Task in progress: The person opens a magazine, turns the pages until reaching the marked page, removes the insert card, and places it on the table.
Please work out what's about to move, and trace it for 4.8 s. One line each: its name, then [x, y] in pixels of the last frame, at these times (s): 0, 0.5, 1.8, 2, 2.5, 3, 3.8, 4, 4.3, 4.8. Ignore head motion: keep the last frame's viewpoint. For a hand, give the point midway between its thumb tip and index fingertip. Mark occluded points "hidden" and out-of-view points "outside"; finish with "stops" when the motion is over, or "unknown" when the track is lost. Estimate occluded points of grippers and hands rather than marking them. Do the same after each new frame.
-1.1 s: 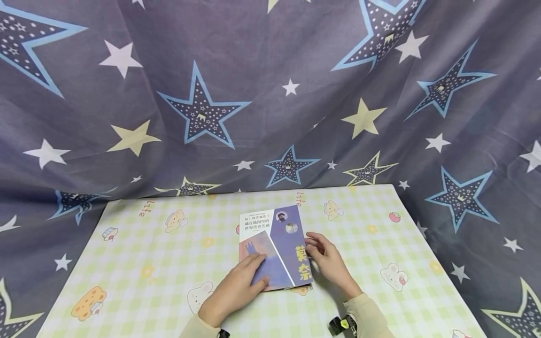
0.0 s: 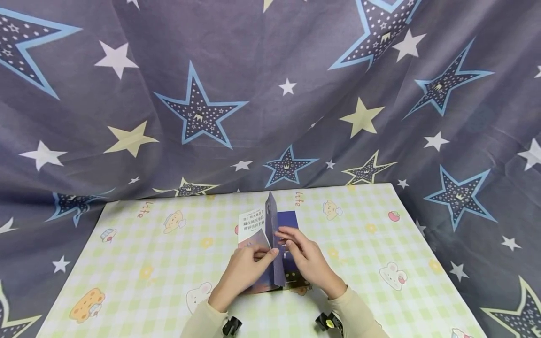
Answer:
purple-covered art magazine: [270, 249] [263, 250] [239, 254] stops
left hand: [268, 248] [223, 235] [165, 262] [171, 262] [203, 253] [242, 250] [248, 249] [241, 248] [215, 250] [169, 264]
right hand: [276, 233] [288, 239] [269, 271] [270, 270] [276, 253] [268, 242] [261, 244] [266, 242] [272, 247] [271, 257]

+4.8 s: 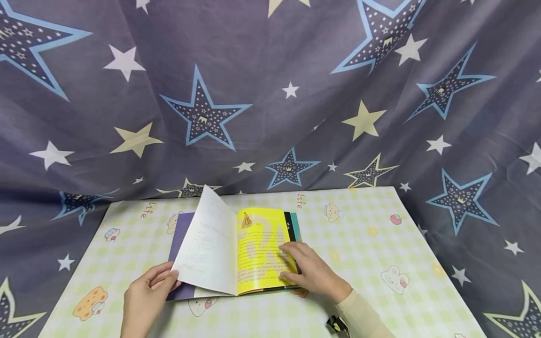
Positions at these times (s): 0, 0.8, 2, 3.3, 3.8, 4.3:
left hand: [172, 264] [156, 279] [223, 260] [254, 252] [231, 253] [183, 263]
right hand: [272, 258] [270, 266] [273, 262] [258, 247] [270, 244] [268, 262]

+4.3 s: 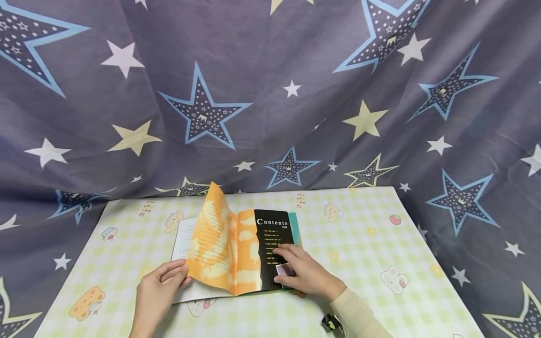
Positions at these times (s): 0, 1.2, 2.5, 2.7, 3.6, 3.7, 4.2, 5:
left hand: [182, 263] [157, 278] [229, 250] [239, 248] [217, 254] [202, 256] [158, 274] [157, 282]
right hand: [267, 262] [269, 269] [267, 243] [263, 245] [265, 249] [270, 249] [277, 267] [279, 273]

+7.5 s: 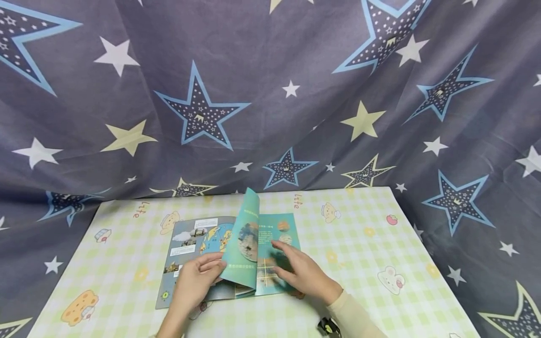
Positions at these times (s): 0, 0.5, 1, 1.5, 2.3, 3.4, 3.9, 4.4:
left hand: [219, 256] [167, 271] [160, 281] [161, 273] [192, 262] [244, 259] [209, 262] [170, 274]
right hand: [265, 254] [269, 276] [270, 276] [284, 256] [271, 251] [258, 262] [266, 265] [269, 276]

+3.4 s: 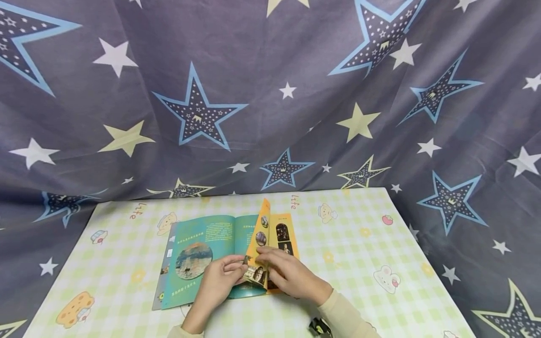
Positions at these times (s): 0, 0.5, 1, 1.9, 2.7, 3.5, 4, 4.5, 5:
left hand: [241, 259] [207, 262] [167, 275] [156, 279] [187, 260] [236, 257] [225, 260] [176, 269] [159, 280]
right hand: [256, 262] [263, 265] [266, 276] [276, 269] [275, 248] [254, 256] [257, 257] [266, 276] [267, 277]

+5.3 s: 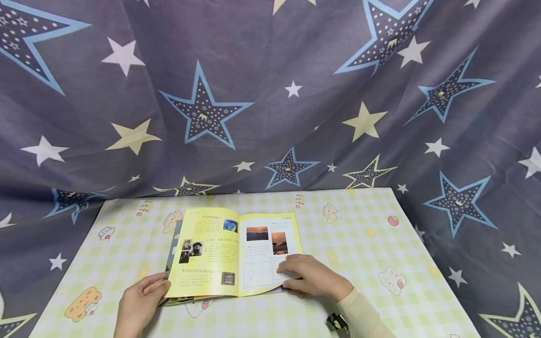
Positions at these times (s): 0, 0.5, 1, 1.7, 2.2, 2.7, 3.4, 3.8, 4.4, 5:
left hand: [164, 276] [165, 273] [178, 262] [214, 255] [238, 259] [213, 262] [169, 276] [166, 279] [167, 275] [177, 265]
right hand: [274, 275] [283, 254] [279, 247] [260, 254] [254, 259] [265, 259] [272, 274] [275, 275] [285, 256] [280, 247]

